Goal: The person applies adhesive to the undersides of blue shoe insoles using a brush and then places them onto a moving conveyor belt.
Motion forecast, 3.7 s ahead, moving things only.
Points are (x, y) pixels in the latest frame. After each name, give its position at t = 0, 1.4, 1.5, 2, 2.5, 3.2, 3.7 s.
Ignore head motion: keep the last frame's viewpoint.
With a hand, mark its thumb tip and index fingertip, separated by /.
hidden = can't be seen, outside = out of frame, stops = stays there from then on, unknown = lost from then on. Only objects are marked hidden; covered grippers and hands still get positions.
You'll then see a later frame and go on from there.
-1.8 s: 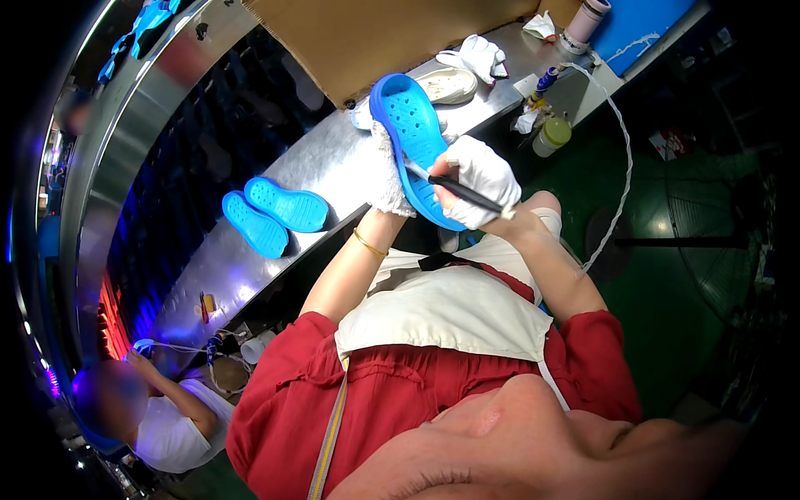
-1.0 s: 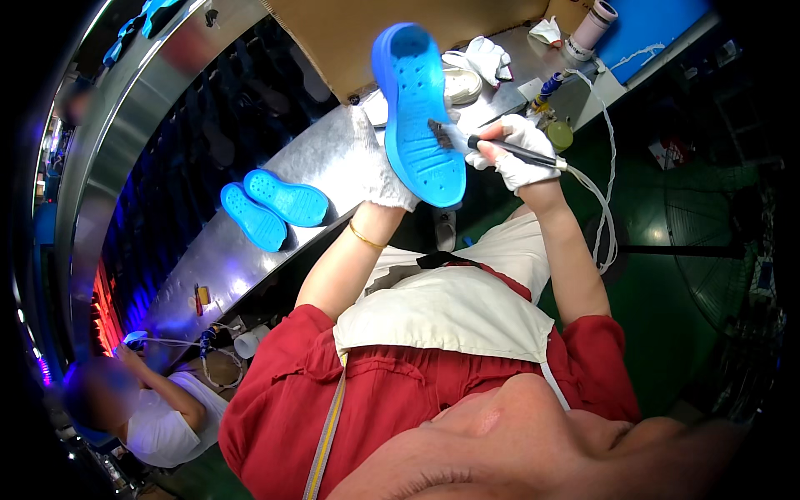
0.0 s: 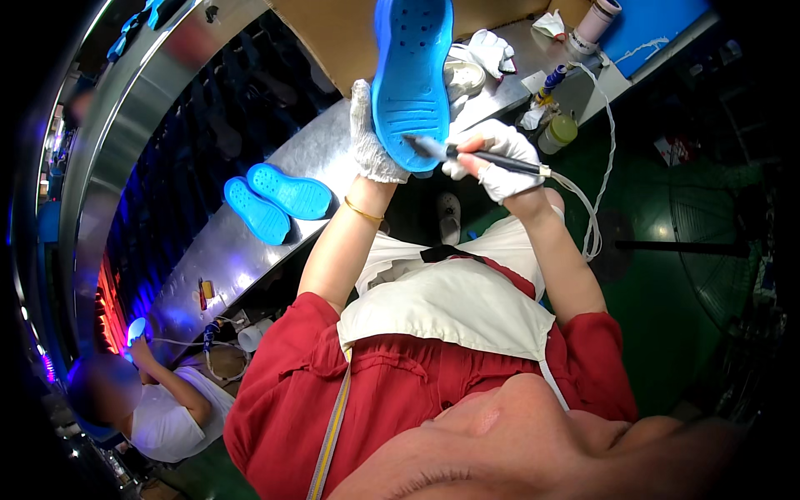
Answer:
black-handled glue brush with tube: (475, 156) (492, 146) (498, 143) (470, 180) (492, 123) (523, 82) (576, 97)
blue shoe sole: (411, 77) (466, 117) (467, 116) (431, 93) (440, 109) (437, 100) outside
left hand: (351, 85)/(419, 66) (448, 82)/(465, 84) (446, 82)/(463, 86) (387, 86)/(439, 80) (400, 95)/(448, 94) (393, 93)/(443, 86) unknown
right hand: (463, 161)/(464, 151) (483, 163)/(485, 154) (490, 159)/(491, 152) (456, 181)/(456, 174) (478, 126)/(474, 122) (513, 87)/(516, 82) (562, 101)/(575, 94)

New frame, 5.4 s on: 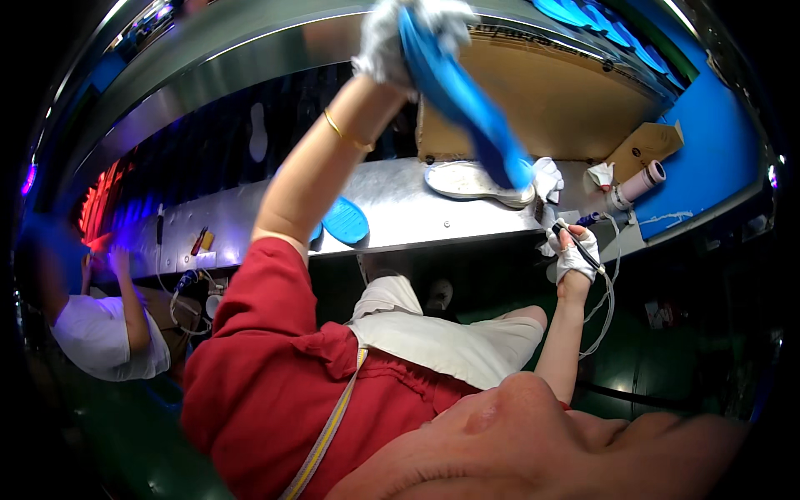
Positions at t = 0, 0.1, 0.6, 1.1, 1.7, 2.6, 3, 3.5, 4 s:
black-handled glue brush with tube: (575, 242) (570, 243) (516, 240) (501, 255) (505, 293) (510, 252) (501, 253) (497, 256) (514, 238)
blue shoe sole: (465, 102) (435, 194) (458, 265) (464, 263) (464, 279) (450, 171) (473, 176) (492, 200) (484, 206)
left hand: (395, 8)/(428, 5) (434, 69)/(471, 97) (428, 198)/(482, 215) (438, 202)/(475, 212) (443, 236)/(483, 266) (399, 161)/(485, 160) (429, 161)/(495, 169) (492, 161)/(505, 186) (497, 171)/(502, 180)
right hand: (561, 232)/(568, 225) (556, 233)/(563, 226) (503, 234)/(514, 229) (487, 251)/(501, 243) (492, 288)/(498, 286) (501, 252)/(507, 247) (491, 255)/(500, 250) (488, 264)/(494, 259) (504, 249)/(506, 247)

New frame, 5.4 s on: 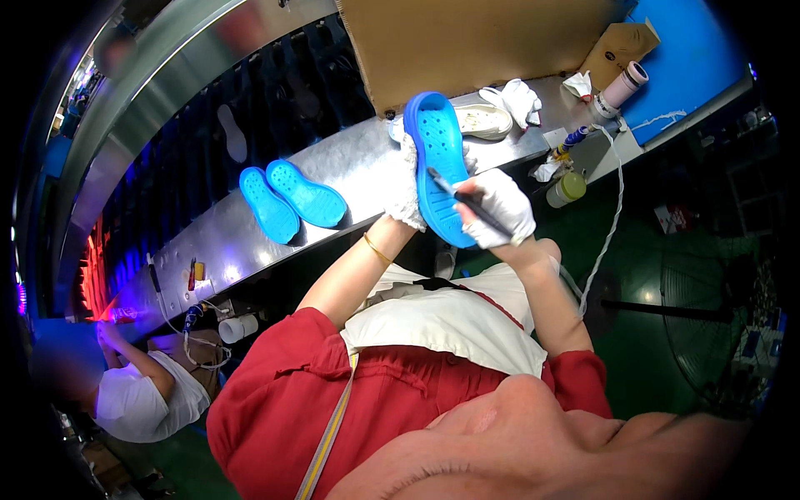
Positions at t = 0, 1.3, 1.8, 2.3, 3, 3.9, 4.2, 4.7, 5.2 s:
black-handled glue brush with tube: (469, 204) (483, 201) (483, 216) (481, 206) (510, 178) (538, 153) (538, 153) (531, 130) (615, 163)
blue shoe sole: (440, 170) (440, 118) (449, 112) (479, 147) (486, 158) (463, 149) (468, 151) (480, 177) outside
left hand: (402, 137)/(457, 139) (382, 125)/(444, 112) (390, 103)/(454, 104) (445, 108)/(475, 125) (449, 125)/(487, 143) (417, 129)/(462, 135) (429, 144)/(474, 144) (443, 160)/(494, 168) outside
right hand: (463, 208)/(465, 193) (471, 203)/(470, 195) (469, 220)/(470, 214) (468, 213)/(472, 207) (500, 182)/(501, 172) (524, 162)/(526, 157) (516, 145)/(521, 140) (552, 135)/(546, 121) (632, 184)/(628, 171)

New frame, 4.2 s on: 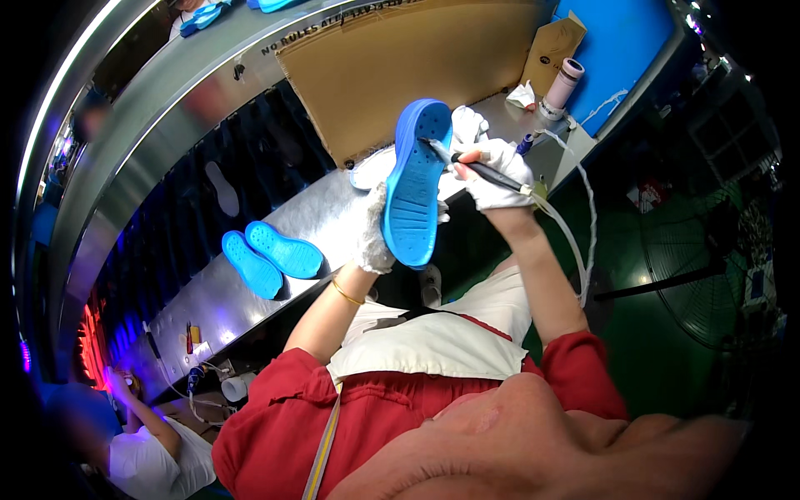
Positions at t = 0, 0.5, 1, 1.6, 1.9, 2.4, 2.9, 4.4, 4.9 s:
black-handled glue brush with tube: (481, 170) (465, 150) (553, 158) (525, 177) (522, 189) (514, 176) (519, 178) (493, 180) (502, 175)
blue shoe sole: (416, 182) (431, 204) outside outside stops
blue shoe sole: (284, 250) (284, 250) (284, 250) (284, 250) (284, 250) (286, 255) (184, 156) outside outside
blue shoe sole: (252, 265) (252, 265) (252, 265) (252, 265) (252, 265) (252, 265) (252, 265) (232, 261) (161, 11)
left hand: (382, 183)/(424, 175) (397, 195)/(447, 193) outside outside (334, 143)/(342, 102) (299, 286)/(314, 239) (244, 192)/(185, 117) (248, 267)/(231, 247) (179, 48)/(170, 20)
right hand: (460, 168)/(463, 162) (484, 150)/(478, 138) (572, 173)/(568, 163) (520, 179)/(527, 168) (521, 192)/(526, 180) (510, 181)/(511, 165) (519, 181)/(520, 166) (492, 185)/(493, 171) (500, 178)/(503, 166)

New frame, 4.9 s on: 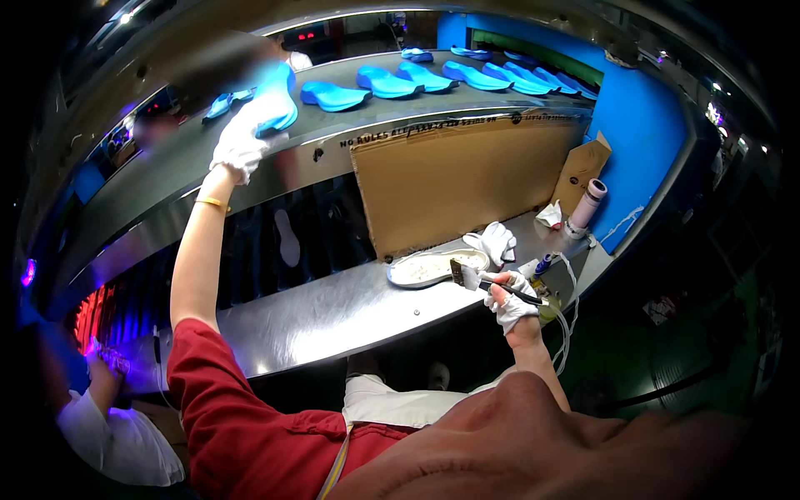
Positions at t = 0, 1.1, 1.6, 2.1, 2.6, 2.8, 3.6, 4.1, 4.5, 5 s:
black-handled glue brush with tube: (495, 286) (540, 297) (536, 294) (537, 297) (551, 297) (569, 292) (542, 295) (507, 295) (513, 295) (469, 330)
blue shoe sole: (271, 100) (310, 109) (310, 109) (310, 109) (310, 109) hidden hidden hidden hidden hidden
blue shoe sole: (425, 79) (437, 83) (433, 83) (438, 87) (459, 92) (442, 141) (384, 307) (378, 307) (349, 281) (389, 354)
blue shoe sole: (388, 84) (388, 84) (388, 84) (388, 84) (369, 153) (361, 182) (340, 292) (338, 303) stops
left hand: (281, 134)/(276, 108) (440, 97)/(422, 80) (424, 102)/(415, 93) (424, 103)/(419, 94) (446, 102)/(438, 92) (396, 93)/(402, 74) (360, 347)/(357, 344) (373, 357)/(377, 338) (304, 257)/(321, 267) (377, 293)/(419, 296)
right hand: (492, 289)/(497, 279) (530, 296)/(535, 290) (527, 294)/(532, 288) (528, 296)/(534, 291) (546, 299)/(550, 292) (563, 292)/(568, 283) (544, 301)/(549, 290) (507, 299)/(510, 289) (506, 294)/(510, 282) (465, 333)/(470, 319)

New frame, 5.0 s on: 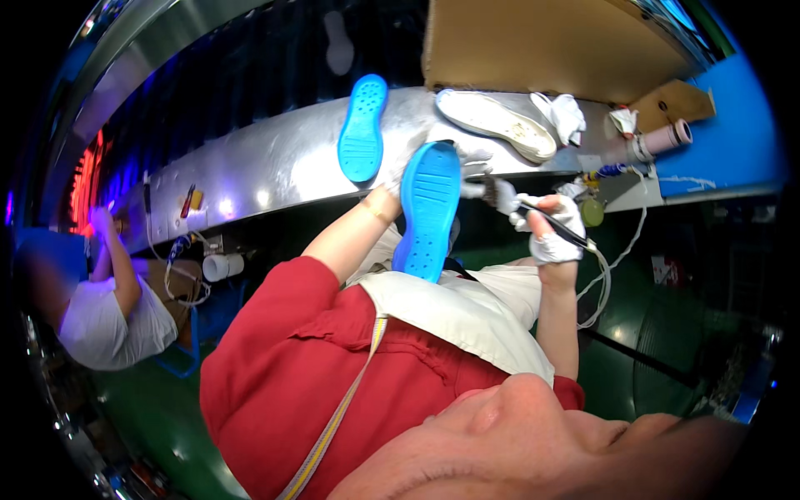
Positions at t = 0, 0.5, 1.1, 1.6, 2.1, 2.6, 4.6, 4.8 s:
black-handled glue brush with tube: (538, 215) (535, 175) (517, 206) (514, 230) (523, 209) (531, 197) (540, 191) (544, 195)
blue shoe sole: (428, 210) (480, 197) (475, 202) (485, 202) (484, 122) (474, 94) (493, 191) (497, 184)
left hand: (427, 127)/(480, 145) (444, 136)/(494, 149) (451, 140)/(489, 151) (466, 165)/(496, 187) (436, 103)/(516, 116) (417, 91)/(517, 96) (478, 151)/(508, 169) (477, 140)/(512, 162)
right hand: (531, 217)/(542, 203) (517, 165)/(529, 160) (503, 201)/(514, 194) (509, 232)/(515, 227) (515, 204)/(522, 202) (536, 200)/(538, 192) (528, 182)/(538, 177) (528, 191)/(542, 182)

